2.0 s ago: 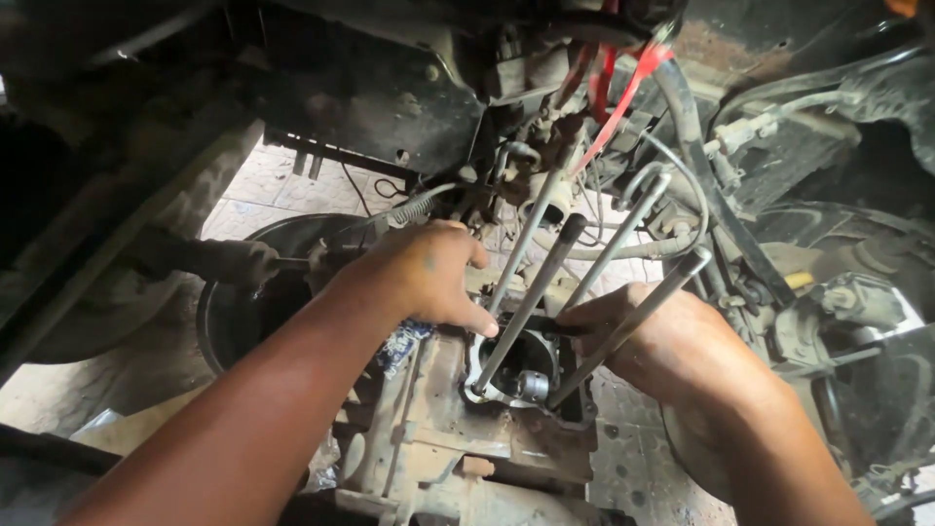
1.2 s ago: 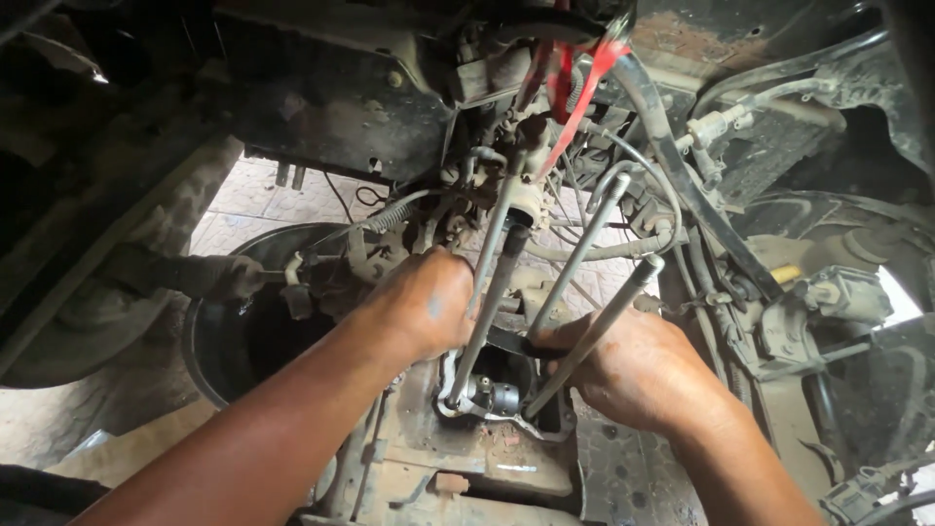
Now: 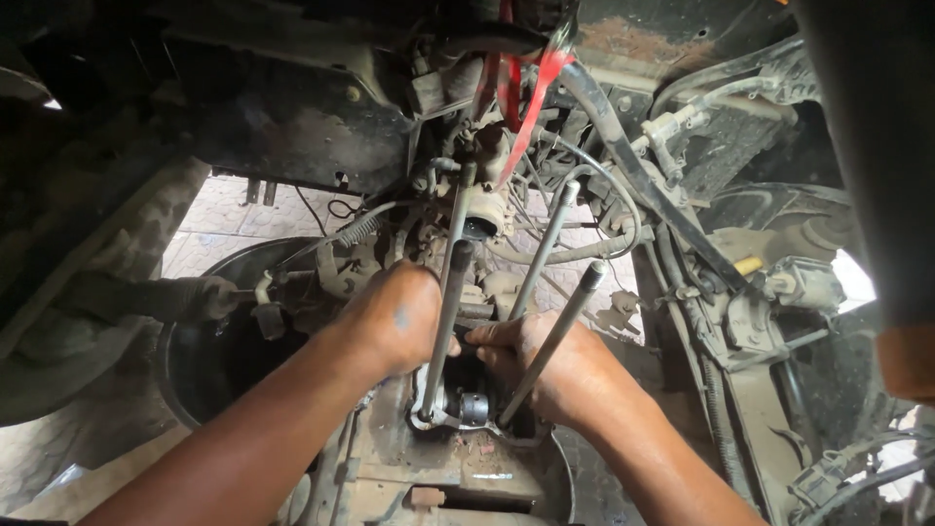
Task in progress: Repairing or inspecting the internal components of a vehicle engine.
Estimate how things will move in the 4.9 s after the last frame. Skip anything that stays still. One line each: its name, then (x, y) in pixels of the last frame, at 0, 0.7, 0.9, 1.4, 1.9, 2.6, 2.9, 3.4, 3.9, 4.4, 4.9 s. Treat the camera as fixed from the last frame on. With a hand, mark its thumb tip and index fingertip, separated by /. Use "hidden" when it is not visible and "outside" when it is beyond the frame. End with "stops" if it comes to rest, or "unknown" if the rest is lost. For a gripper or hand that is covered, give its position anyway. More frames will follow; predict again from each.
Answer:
flat black scraper blade: (476, 339) (472, 344) (471, 339) (468, 347) (466, 348) (471, 346) (471, 358) (479, 350) (483, 344) (478, 344) (474, 340)
blue and white patterned rag: hidden hidden hidden (353, 402) (362, 411) (328, 393) (331, 389) (337, 389) (338, 386) stops
left hand: (456, 358)/(437, 332) (458, 355)/(438, 333) (456, 361)/(437, 337) (446, 369)/(433, 339) (457, 362)/(443, 340) (422, 356)/(425, 312) (416, 341)/(417, 311) (416, 337)/(422, 312) (420, 336)/(421, 309) (415, 327)/(422, 309) (419, 321)/(433, 313)
right hand: (492, 357)/(480, 341) (492, 356)/(480, 336) (490, 354)/(477, 337) (493, 366)/(481, 344) (489, 356)/(475, 340) (485, 361)/(483, 340) (487, 377)/(479, 354) (492, 367)/(480, 336) (512, 361)/(488, 331) (512, 366)/(504, 357) (541, 376)/(513, 354)

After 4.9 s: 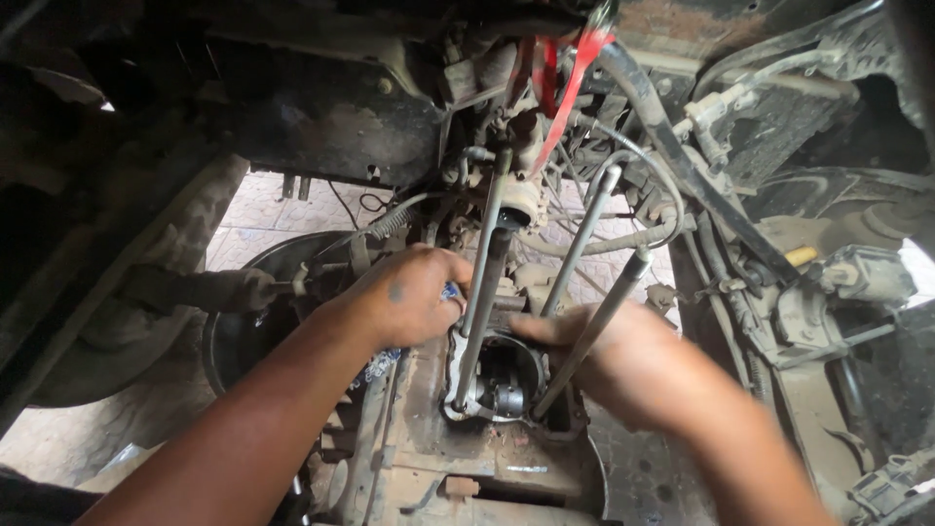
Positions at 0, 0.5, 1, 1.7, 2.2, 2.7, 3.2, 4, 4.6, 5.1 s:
flat black scraper blade: (511, 327) (552, 317) (529, 307) (537, 305) (551, 256) (561, 287) (527, 314) (521, 306) (517, 312) (511, 316)
blue and white patterned rag: (380, 365) (394, 351) (395, 353) (399, 353) (397, 355) (398, 353) (397, 355) hidden hidden hidden
left hand: (456, 307)/(470, 300) (467, 289)/(475, 280) (467, 281)/(473, 273) (468, 278)/(469, 270) (466, 310)/(489, 308) (455, 311)/(488, 296) (468, 303)/(484, 306) (451, 309)/(495, 304) (463, 311)/(491, 307) (453, 312)/(492, 300)
right hand: (580, 365)/(550, 343) (572, 310)/(559, 308) (553, 315)/(530, 311) (562, 309)/(545, 298) (578, 278)/(568, 249) (574, 296)/(560, 279) (551, 318)/(533, 298) (543, 318)/(521, 301) (536, 321)/(517, 307) (545, 313)/(518, 302)

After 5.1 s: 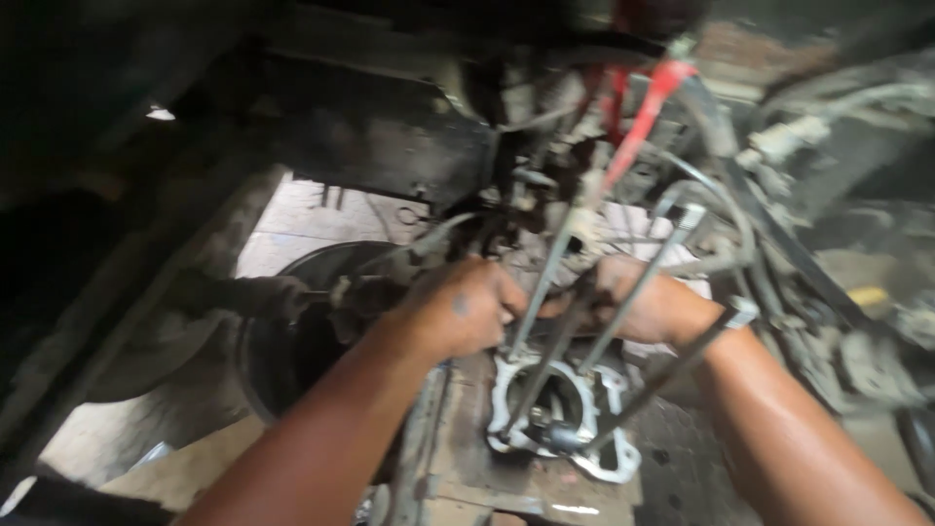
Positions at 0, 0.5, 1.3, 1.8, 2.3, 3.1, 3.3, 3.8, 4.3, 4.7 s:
flat black scraper blade: (544, 327) hidden hidden hidden (574, 381) (562, 336) (560, 327) (554, 307) (559, 306) (502, 299)
left hand: (486, 320)/(527, 310) (509, 322)/(534, 310) (526, 332)/(529, 317) (453, 228)/(454, 231) (457, 227)/(456, 233) (474, 280)/(480, 274) (481, 290)/(487, 281) (507, 308)/(515, 294) (526, 292)/(534, 285) (524, 307)/(526, 278)
right hand: (580, 327)/(551, 313) (636, 317)/(581, 308) (779, 336)/(763, 302) unknown

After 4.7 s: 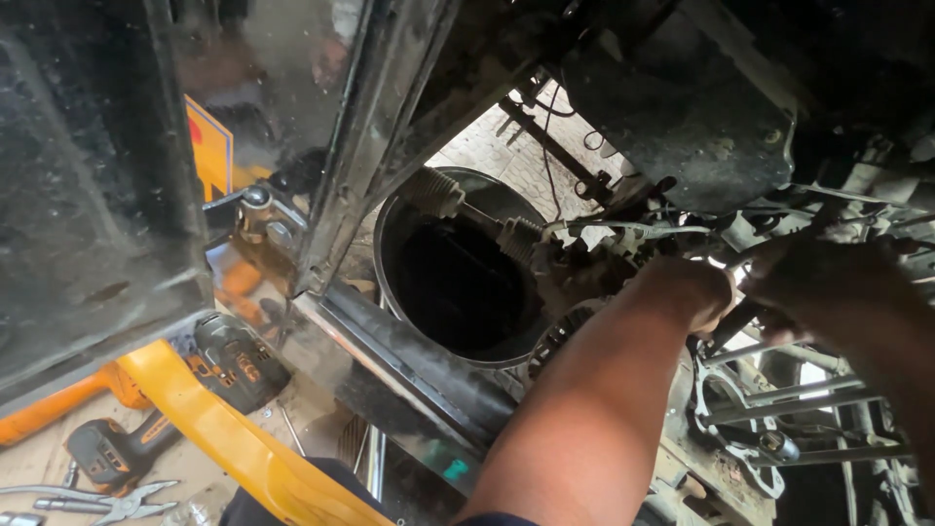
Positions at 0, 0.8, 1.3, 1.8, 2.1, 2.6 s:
right hand: (743, 278)/(752, 287) (753, 327)/(745, 297) (738, 337)/(718, 331) (731, 319)/(725, 315) (743, 297)/(761, 297) (728, 301)/(729, 296)

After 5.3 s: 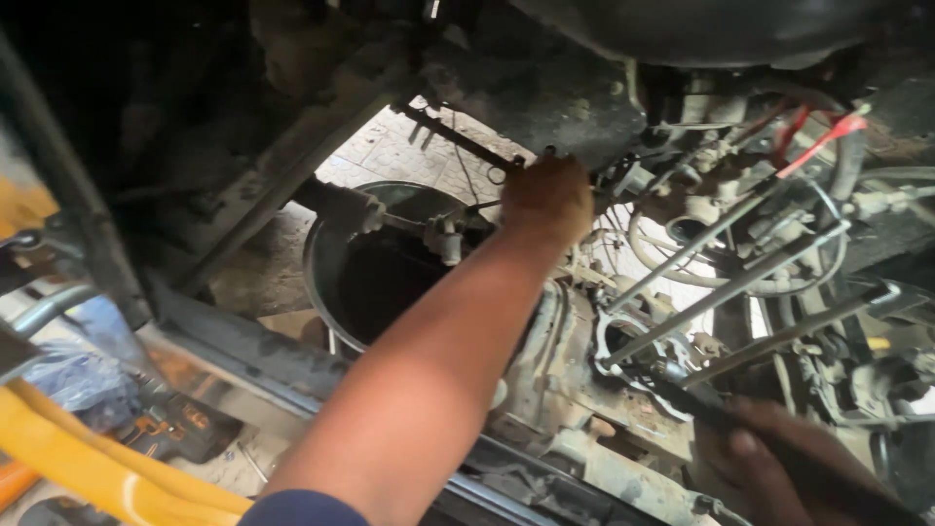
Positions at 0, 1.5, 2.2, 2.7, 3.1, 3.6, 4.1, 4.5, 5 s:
flat black scraper blade: (745, 435) (668, 368) (655, 366) (685, 392) (681, 380) (695, 451) (695, 448) (740, 491) outside
blue and white patterned rag: hidden hidden hidden hidden hidden hidden (549, 336) (566, 354) (565, 435)
left hand: (572, 195)/(562, 188) (589, 227)/(577, 226) (586, 236)/(568, 237) (583, 232)/(578, 226) (600, 273)/(603, 253) (596, 283)/(598, 265) (608, 306)/(605, 292) (605, 317)/(602, 301) (631, 382)/(631, 361)
right hand: (745, 443)/(750, 432) (653, 357)/(656, 342) (644, 354)/(646, 340) (668, 384)/(669, 368) (671, 372)/(668, 362) (697, 449)/(695, 434) (712, 474)/(722, 456) (745, 516)/(768, 497) outside

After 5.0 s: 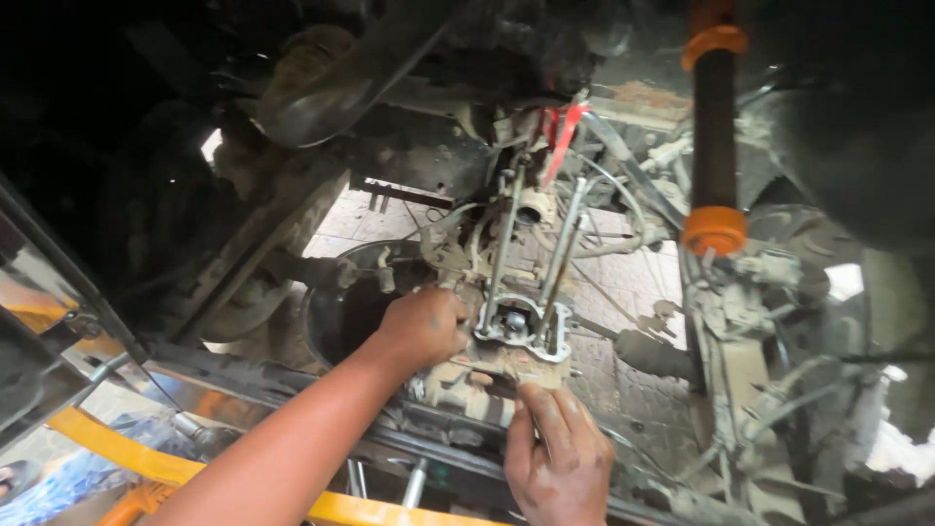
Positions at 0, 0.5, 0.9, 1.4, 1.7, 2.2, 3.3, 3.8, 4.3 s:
flat black scraper blade: (514, 393) (514, 405) (517, 409) (657, 408) (602, 281) (561, 288) hidden hidden hidden
blue and white patterned rag: (419, 383) (393, 459) outside (375, 500) (340, 433) (345, 416) (372, 413) (366, 406) (358, 413)
left hand: (457, 336)/(461, 323) (459, 329)/(457, 328) (417, 474)/(412, 473) (367, 463)/(369, 447) (352, 329)/(338, 341) (357, 322)/(347, 335) (383, 340)/(372, 346) (373, 336)/(361, 344) (366, 347)/(353, 357)
right hand: (525, 405)/(526, 385) (521, 405)/(521, 393) (518, 398)/(524, 391) (643, 418)/(652, 408) (565, 301)/(565, 296) (547, 296)/(551, 288) unknown

